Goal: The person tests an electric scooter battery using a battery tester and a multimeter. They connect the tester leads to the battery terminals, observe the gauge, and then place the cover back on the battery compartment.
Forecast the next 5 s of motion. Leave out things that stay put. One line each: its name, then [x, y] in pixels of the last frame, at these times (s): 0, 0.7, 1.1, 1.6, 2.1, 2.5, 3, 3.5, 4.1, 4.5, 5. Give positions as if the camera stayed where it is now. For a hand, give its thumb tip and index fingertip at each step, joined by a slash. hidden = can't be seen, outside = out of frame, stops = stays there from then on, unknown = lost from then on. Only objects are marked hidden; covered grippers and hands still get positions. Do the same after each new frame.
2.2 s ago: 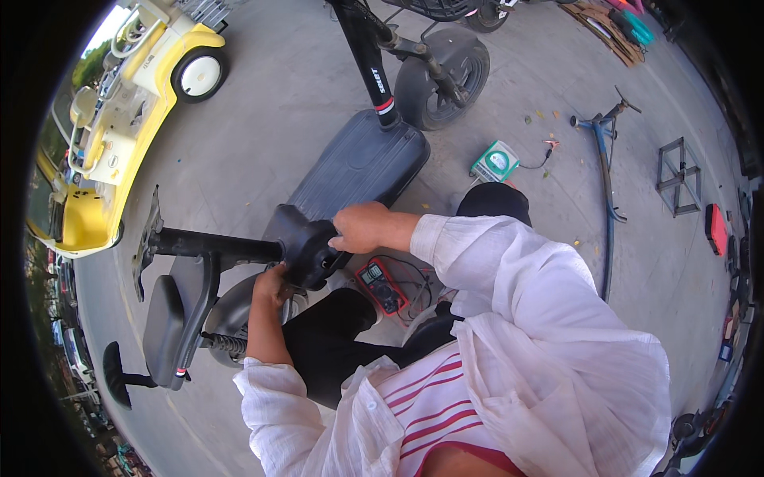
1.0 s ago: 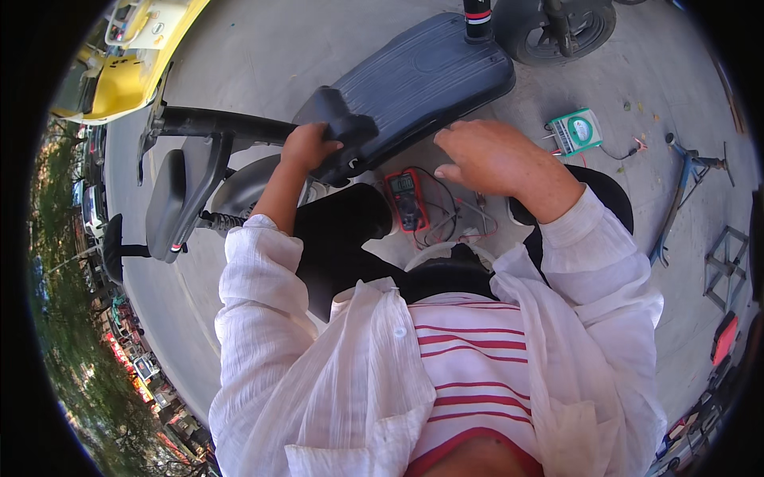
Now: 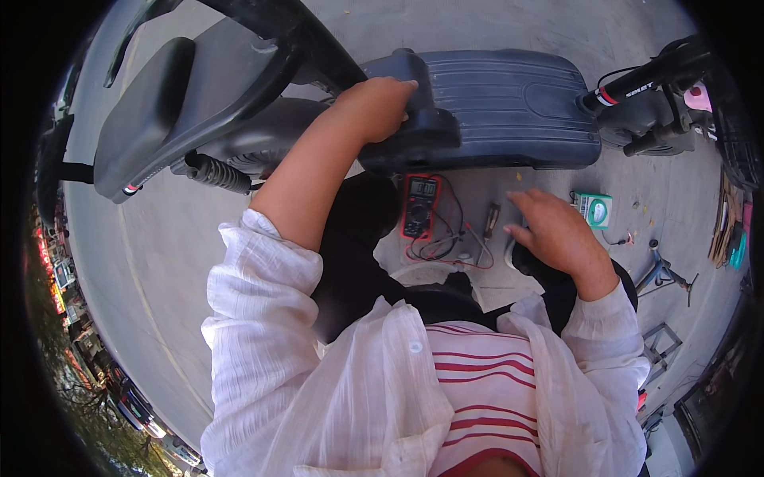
dark ribbed scooter battery cover: [483, 110] [491, 127] [493, 117] [504, 112] [498, 101] [479, 94] [470, 90] [487, 91] [493, 101] [494, 118] [487, 117]
left hand: [398, 116]/[410, 85] [398, 129]/[403, 99] [389, 126]/[394, 94] [439, 121]/[426, 94] [450, 131]/[440, 114] [448, 136]/[446, 117] [447, 139]/[447, 119] [441, 137]/[445, 117] [413, 94]/[425, 93] [414, 83]/[422, 84] [413, 81]/[413, 81]
right hand: [514, 229]/[517, 199] [530, 213]/[537, 186] [548, 235]/[556, 211] [527, 248]/[539, 230] [551, 223]/[556, 198] [539, 190]/[535, 157] [538, 167]/[535, 135] [534, 168]/[534, 137] [540, 217]/[538, 172] [554, 241]/[561, 207] [557, 246]/[569, 233]

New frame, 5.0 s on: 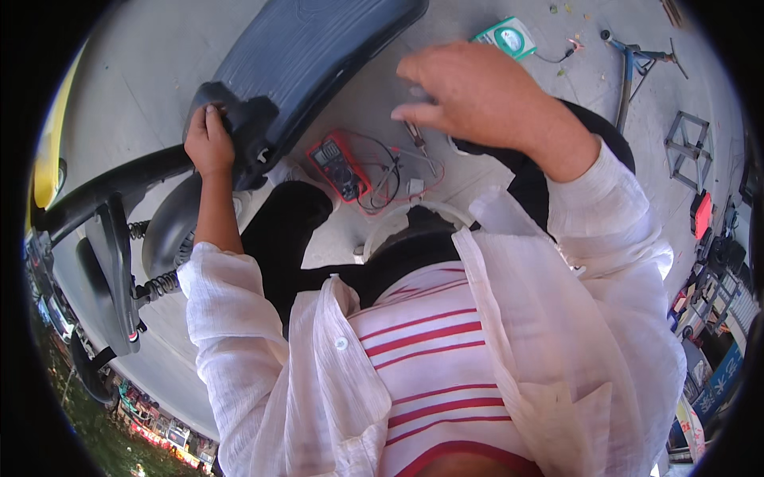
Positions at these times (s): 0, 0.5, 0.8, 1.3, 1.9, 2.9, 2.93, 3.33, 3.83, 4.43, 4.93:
dark ribbed scooter battery cover: [298, 66] [313, 43] [315, 40] [311, 41] [298, 34] [305, 80] [308, 81] [318, 90] [327, 85] [347, 108] [364, 117]
left hand: [212, 110]/[219, 106] [206, 117]/[213, 116] [195, 126]/[197, 126] [189, 138]/[187, 137] [244, 129]/[222, 109] [254, 154]/[246, 127] [255, 153]/[247, 127] [242, 144]/[249, 127] [245, 149]/[249, 139] [241, 143]/[255, 125] [243, 151]/[259, 130]
right hand: [414, 116]/[421, 92] [333, 195]/[333, 188] [216, 124]/[212, 114] [198, 115]/[192, 104] [282, 154]/[270, 139] [385, 16]/outside [387, 15]/outside [394, 17]/outside [394, 24]/[368, 4] [411, 16]/[384, 1] [415, 16]/[394, 8]

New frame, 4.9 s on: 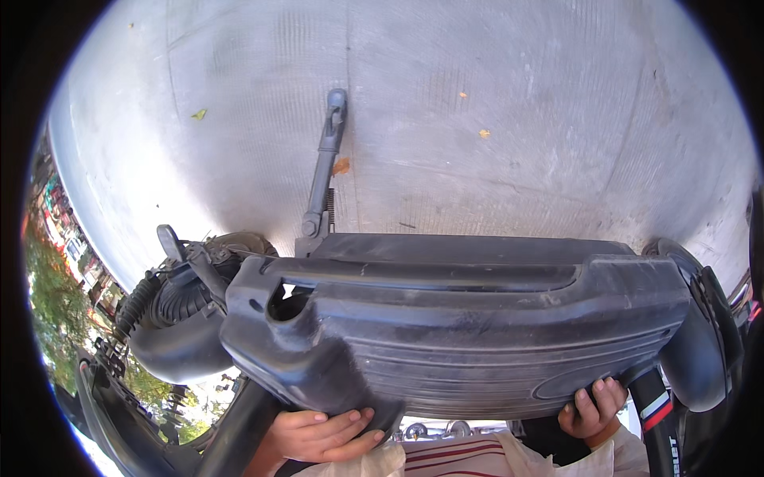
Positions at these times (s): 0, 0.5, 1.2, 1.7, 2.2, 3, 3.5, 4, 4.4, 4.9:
red digital multimeter with leads: hidden hidden [388, 326] [388, 326] [388, 326] [394, 324] [389, 338] [347, 468] outside outside
dark ribbed scooter battery cover: [460, 340] [465, 324] [447, 398] [430, 471] [440, 463] stops
left hand: [348, 430]/[378, 427] [351, 429]/[372, 428] [345, 415]/[354, 412] [331, 403]/[321, 380] [324, 387]/[303, 391] [395, 304]/[363, 284] [393, 303]/[365, 279] [321, 411]/[310, 378] outside/[251, 454] [350, 446]/[352, 410]
right hand: [572, 407]/[580, 392] [578, 401]/[578, 392] [597, 378]/[604, 374] [451, 464]/[468, 448] [486, 460]/[512, 448] outside outside outside/[465, 474] outside/[465, 468] [442, 476]/[464, 465]

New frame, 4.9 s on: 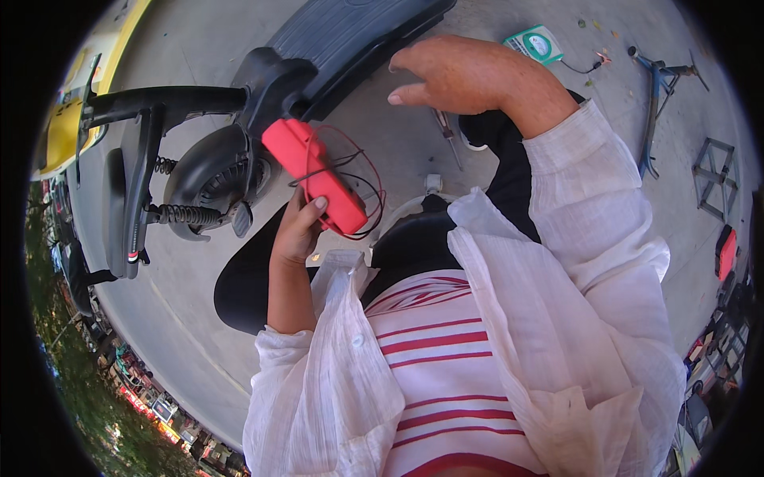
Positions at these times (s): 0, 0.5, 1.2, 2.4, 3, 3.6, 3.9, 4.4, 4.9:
red digital multimeter with leads: [314, 176] [360, 131] [361, 97] [391, 144] [382, 160] stops
left hand: [321, 199]/[324, 172] [388, 159]/[380, 162] [362, 204]/[359, 205] [386, 146]/[389, 147] [400, 184]/[397, 193] [431, 170]/[428, 169] [428, 169]/[426, 169] [337, 89]/[348, 88] [180, 189]/[197, 180]
right hand: [399, 97]/[405, 69] [437, 85]/[442, 59] [424, 93]/[421, 65] [480, 109]/[478, 85] [488, 120]/[479, 91] [484, 124]/[469, 80] [475, 127]/[464, 91] [332, 148]/[325, 111] [557, 243]/[557, 244]

